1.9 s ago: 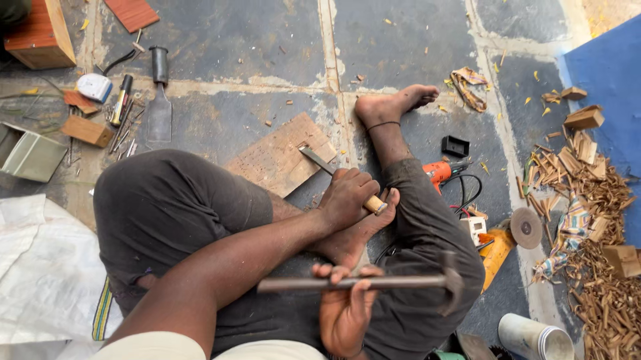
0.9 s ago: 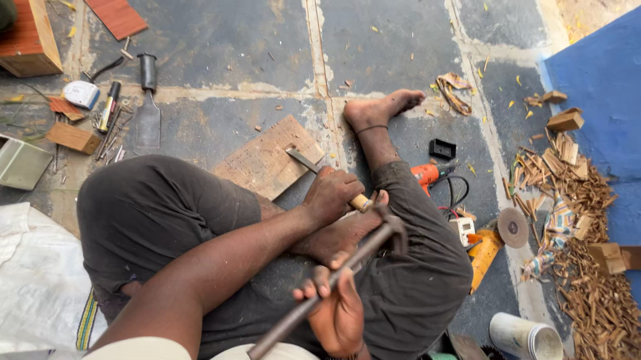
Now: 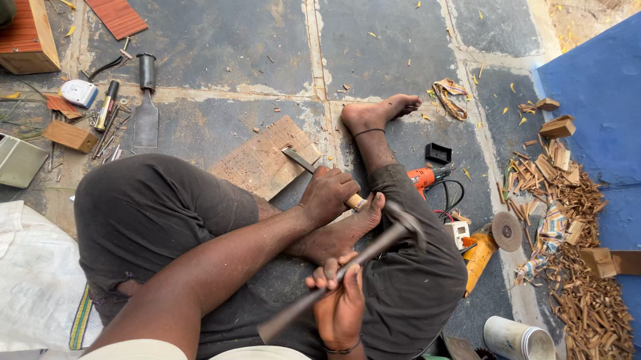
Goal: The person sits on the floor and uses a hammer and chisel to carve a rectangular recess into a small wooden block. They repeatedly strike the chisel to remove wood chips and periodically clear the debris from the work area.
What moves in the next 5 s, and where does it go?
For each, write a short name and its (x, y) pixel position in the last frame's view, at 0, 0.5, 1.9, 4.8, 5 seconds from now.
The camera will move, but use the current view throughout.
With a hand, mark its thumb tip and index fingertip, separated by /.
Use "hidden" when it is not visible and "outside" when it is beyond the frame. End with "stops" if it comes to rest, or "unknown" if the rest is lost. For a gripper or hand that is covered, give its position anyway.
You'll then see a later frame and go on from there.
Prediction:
metal claw hammer: (353, 263) (354, 261) (371, 146) hidden hidden
wooden-handled chisel: (324, 179) (324, 163) (258, 124) (260, 131) (266, 127)
left hand: (355, 202)/(352, 195) (351, 164)/(348, 158) (259, 86)/(254, 92) (267, 98)/(261, 99) (282, 100)/(276, 101)
right hand: (355, 268)/(342, 263) (356, 262)/(343, 260) (353, 163)/(357, 166) unknown

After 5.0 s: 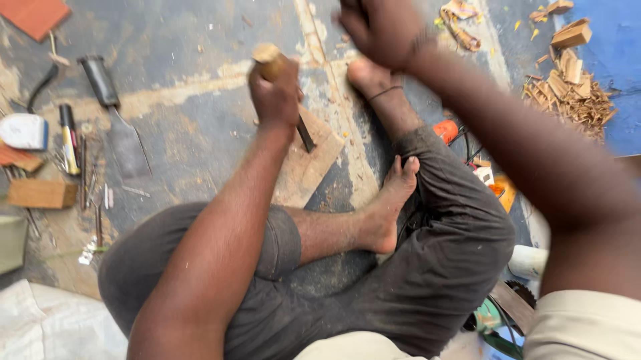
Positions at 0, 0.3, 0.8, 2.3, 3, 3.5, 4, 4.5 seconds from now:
metal claw hammer: hidden (392, 158) (365, 187) (442, 149) (422, 130) (402, 190) (371, 182) (369, 183)
wooden-handled chisel: (286, 100) (330, 104) (327, 97) (334, 114) (328, 106) (335, 108) (323, 104) (331, 95)
left hand: (300, 64)/(291, 66) (361, 91)/(344, 100) (353, 80)/(339, 92) (368, 104)/(351, 105) (354, 96)/(344, 95) (358, 86)/(350, 82) (358, 94)/(338, 97) (363, 87)/(340, 96)

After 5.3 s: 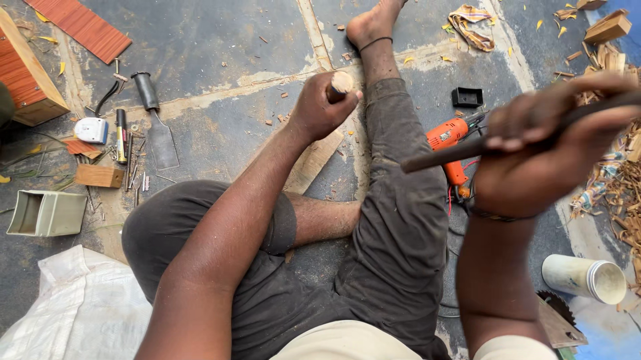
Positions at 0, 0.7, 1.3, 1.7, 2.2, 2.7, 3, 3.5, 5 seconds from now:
metal claw hammer: (541, 130) (463, 79) (407, 125) (375, 164) (379, 163) (428, 137) (510, 78) (448, 46) (369, 156)
wooden-handled chisel: (330, 100) (331, 100) (327, 114) (303, 84) (296, 86) (288, 90) (294, 89) (296, 90) (301, 84)
left hand: (361, 95)/(344, 102) (359, 95)/(345, 100) (350, 99)/(340, 91) (323, 76)/(314, 66) (316, 70)/(308, 85) (305, 63)/(298, 80) (312, 72)/(305, 89) (316, 78)/(307, 90) (325, 76)/(311, 72)
right hand: (610, 117)/(568, 94) (456, 89)/(453, 89) (396, 126)/(400, 138) (368, 147)/(373, 156) (370, 151)/(375, 158) (413, 156)/(401, 151) (507, 63)/(477, 71) (410, 21)/(415, 31) (362, 143)/(368, 149)

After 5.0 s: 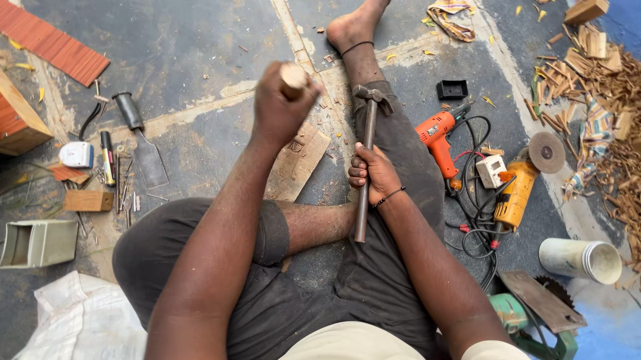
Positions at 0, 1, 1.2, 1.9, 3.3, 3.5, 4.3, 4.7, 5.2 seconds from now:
metal claw hammer: (366, 158) (469, 111) (415, 106) (378, 159) (393, 166) (389, 162) (385, 174) (385, 172) (422, 142)
wooden-handled chisel: (290, 94) (306, 109) (302, 114) (303, 118) (313, 132) (291, 117) (294, 105) (306, 109) (312, 104)
left hand: (313, 84)/(299, 81) (329, 93)/(319, 101) (324, 95)/(315, 102) (328, 95)/(313, 109) (337, 110)/(324, 119) (315, 102)/(305, 113) (310, 95)/(303, 87) (323, 102)/(317, 98) (328, 98)/(320, 71)
right hand: (357, 145)/(364, 151) (451, 91)/(452, 106) (408, 112)/(422, 116) (370, 147)/(373, 153) (383, 152)/(384, 161) (380, 155)/(379, 164) (378, 160)/(376, 171) (379, 159)/(375, 169) (404, 149)/(402, 157)

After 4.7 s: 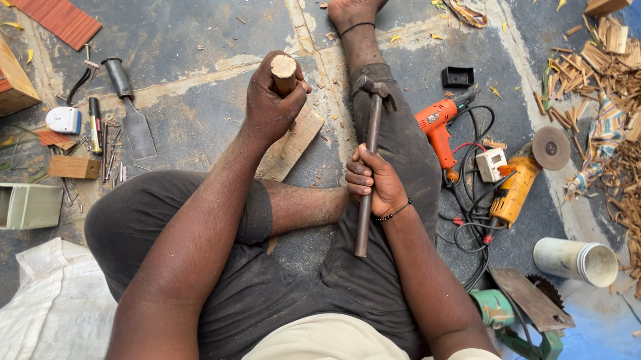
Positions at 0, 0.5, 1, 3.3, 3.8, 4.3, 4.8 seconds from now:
metal claw hammer: (369, 162) (406, 132) (403, 105) (292, 15) (272, 12) (258, 10) (350, 112)
wooden-handled chisel: (285, 90) (294, 85) (307, 93) (246, 82) (248, 86) (257, 87) (257, 80)
left hand: (304, 83)/(297, 78) (312, 80)/(304, 49) (326, 87)/(317, 61) (242, 44)/(229, 44) (241, 50)/(228, 50) (254, 55)/(244, 59) (257, 40)/(257, 59)
right hand: (363, 148)/(359, 158) (387, 139)/(385, 147) (396, 124)/(413, 119) (287, 22)/(292, 17) (289, 27)/(297, 23) (276, 25)/(280, 19) (341, 107)/(335, 112)

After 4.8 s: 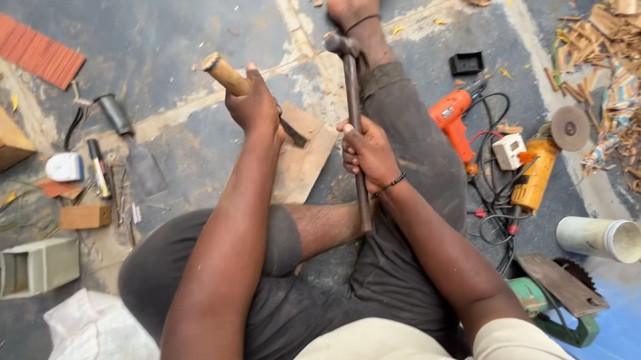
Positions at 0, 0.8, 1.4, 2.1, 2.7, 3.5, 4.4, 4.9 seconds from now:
metal claw hammer: (355, 125) (361, 122) (363, 118) (397, 125) (492, 243) outside (441, 210) (439, 208)
wooden-handled chisel: (256, 102) (282, 90) (261, 84) (248, 89) (252, 154) (241, 133) (223, 131) (222, 103)
wooden block with carved recess: (295, 156) (295, 156) (295, 156) (295, 156) (295, 156) (295, 156) (258, 152) (257, 146)
left hand: (253, 63)/(254, 81) (301, 77)/(288, 79) (285, 58)/(271, 67) (270, 71)/(251, 76) (280, 142)/(265, 131) (265, 165)/(260, 133) (242, 149)/(228, 118) (265, 117)/(231, 109)
right hand: (345, 121)/(339, 126) (354, 109)/(350, 114) (353, 110)/(353, 112) (361, 104)/(356, 120) (495, 224)/(485, 233) outside/(617, 346) (424, 191)/(426, 192) (422, 192)/(417, 186)

